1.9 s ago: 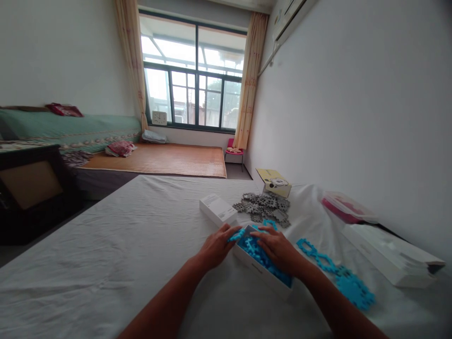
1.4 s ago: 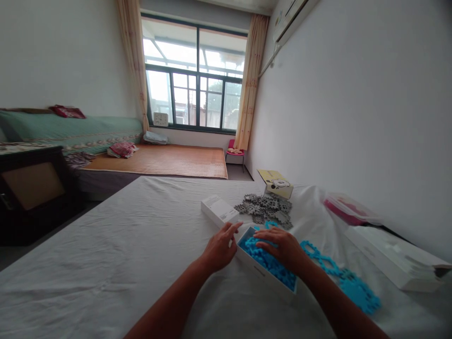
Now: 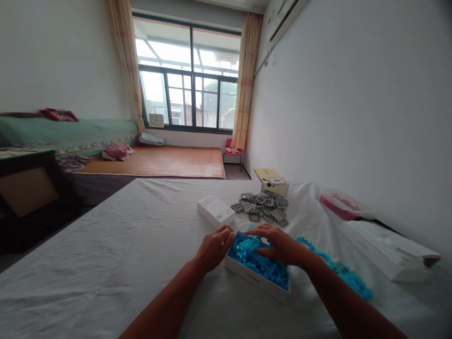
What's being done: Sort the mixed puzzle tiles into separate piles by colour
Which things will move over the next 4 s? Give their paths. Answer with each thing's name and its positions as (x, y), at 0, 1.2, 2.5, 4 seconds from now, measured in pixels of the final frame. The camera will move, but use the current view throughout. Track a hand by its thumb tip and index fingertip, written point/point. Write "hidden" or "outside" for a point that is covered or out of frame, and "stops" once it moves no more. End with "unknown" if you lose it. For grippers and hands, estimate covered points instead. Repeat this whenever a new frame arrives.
handful of blue puzzle tiles: (338, 269) (338, 269) (314, 251) (249, 257)
left hand: (233, 236)/(233, 244) (235, 239)/(236, 246) (233, 238)/(235, 244) (240, 248)/(249, 243)
right hand: (262, 251)/(248, 232) (306, 230)/(299, 220) (306, 251)/(305, 239) (271, 255)/(264, 240)

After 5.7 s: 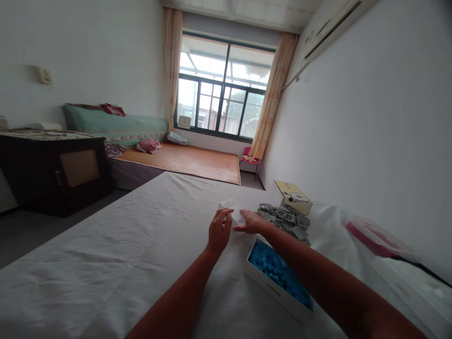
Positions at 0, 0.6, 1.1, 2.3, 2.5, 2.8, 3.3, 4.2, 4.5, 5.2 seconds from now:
white box base: (278, 280) (278, 280) (280, 285) (345, 230) (341, 236) stops
white box lid: (232, 214) (297, 259) (283, 268) (347, 222) (344, 228) stops
cardboard box with yellow hinged lid: (293, 199) (293, 199) (293, 199) (293, 199) (293, 199) (293, 199) (289, 195) (237, 194) (232, 224) (229, 231)
left hand: (230, 215)/(235, 211) (232, 216)/(236, 213) (236, 221)/(241, 219) (244, 231)/(246, 230) (245, 231)/(248, 230) (246, 235)/(252, 234) (245, 235)/(252, 235) (229, 217)/(234, 212) (204, 209)/(203, 200) (203, 215)/(203, 202)
right hand: (233, 226)/(236, 211) (319, 286)/(305, 252) (305, 298)/(291, 263) (346, 230)/(370, 224) (337, 226)/(354, 218) (301, 210)/(310, 199) (286, 203)/(291, 193) (239, 201)/(236, 191) (237, 241)/(231, 224) (261, 183)/(256, 188)

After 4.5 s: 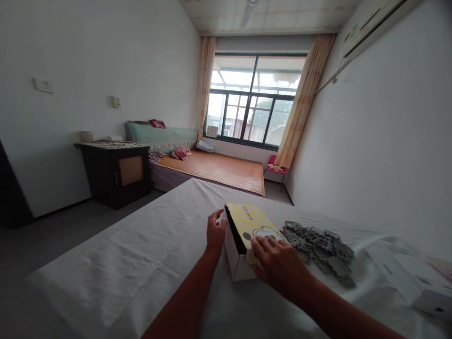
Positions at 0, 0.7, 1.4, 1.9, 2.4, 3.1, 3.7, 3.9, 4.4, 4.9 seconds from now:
cardboard box with yellow hinged lid: (253, 241) (249, 247) (258, 251) (259, 251) (261, 256) stops
handful of grey puzzle tiles: hidden hidden hidden (287, 230) (283, 227) (283, 226) (258, 257) stops
left hand: (224, 219)/(224, 210) (223, 226)/(223, 212) (231, 228)/(234, 217) (232, 227)/(235, 216) (232, 228)/(236, 217) (235, 228)/(239, 218) stops
right hand: (257, 262)/(251, 241) (288, 198)/(282, 202) (314, 223)/(319, 222) (318, 255)/(313, 246) (284, 235)/(285, 222) (283, 228)/(293, 211) (332, 312)/(317, 265) (332, 299)/(315, 262) (326, 285)/(317, 260) (326, 279)/(319, 259)

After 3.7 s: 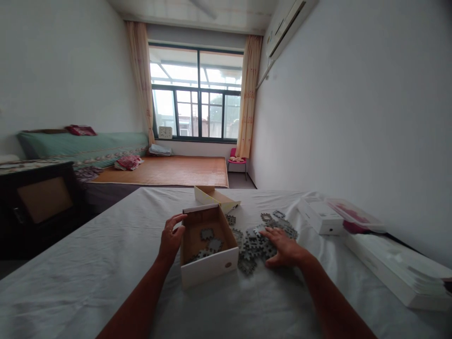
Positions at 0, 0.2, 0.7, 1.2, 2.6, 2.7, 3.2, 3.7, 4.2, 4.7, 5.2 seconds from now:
handful of grey puzzle tiles: (259, 243) (261, 239) (261, 238) (264, 238) (201, 247) (201, 247) hidden hidden hidden hidden hidden
handful of grey puzzle tiles: hidden hidden hidden hidden hidden (248, 260) (247, 249) (253, 239) (261, 231) (274, 214) (205, 247)
right hand: (272, 265)/(261, 233) (271, 255)/(259, 231) (267, 246)/(260, 229) (268, 242)/(263, 228) (228, 216)/(228, 202) (243, 217)/(243, 208) (246, 263)/(237, 240) (260, 250)/(248, 239) (260, 235)/(254, 225) (270, 216)/(276, 203) (240, 219)/(235, 214)

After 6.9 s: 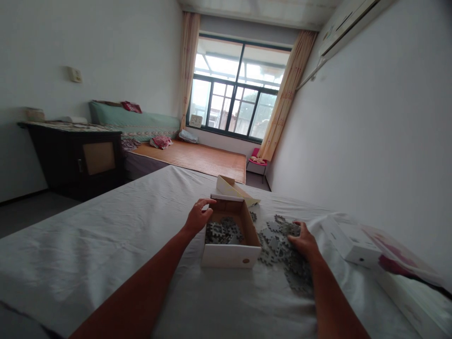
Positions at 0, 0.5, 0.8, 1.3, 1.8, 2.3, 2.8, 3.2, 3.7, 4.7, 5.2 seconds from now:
handful of grey puzzle tiles: (292, 232) (243, 208) (221, 225) hidden hidden hidden hidden hidden hidden hidden hidden
handful of grey puzzle tiles: hidden hidden (294, 260) (293, 257) (289, 251) (290, 243) (226, 228) hidden hidden hidden hidden
handful of grey puzzle tiles: hidden hidden hidden hidden hidden hidden (266, 245) (265, 240) (269, 248) (281, 228) (225, 228)
right hand: (291, 235)/(294, 223) (246, 213)/(259, 197) (277, 222)/(278, 210) (295, 266)/(293, 245) (286, 257)/(289, 245) (285, 240)/(287, 237) (262, 212)/(261, 202) (260, 256)/(261, 226) (264, 259)/(263, 233) (278, 232)/(275, 224) (257, 220)/(257, 206)

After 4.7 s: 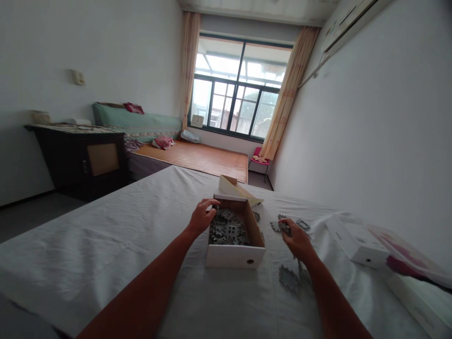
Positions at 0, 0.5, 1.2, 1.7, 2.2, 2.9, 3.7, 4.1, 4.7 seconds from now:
handful of grey puzzle tiles: (285, 228) (228, 228) hidden hidden hidden hidden hidden hidden hidden
few grey puzzle tiles: hidden (303, 230) (303, 230) (303, 230) (303, 230) (293, 229) (292, 240) (292, 237) (235, 228)
right hand: (283, 232)/(279, 224) (261, 220)/(261, 206) (262, 233)/(263, 224) (274, 206)/(271, 197) (249, 225)/(244, 217) (286, 226)/(288, 225) (291, 249)/(290, 235) (292, 243)/(292, 235) (245, 228)/(249, 204)

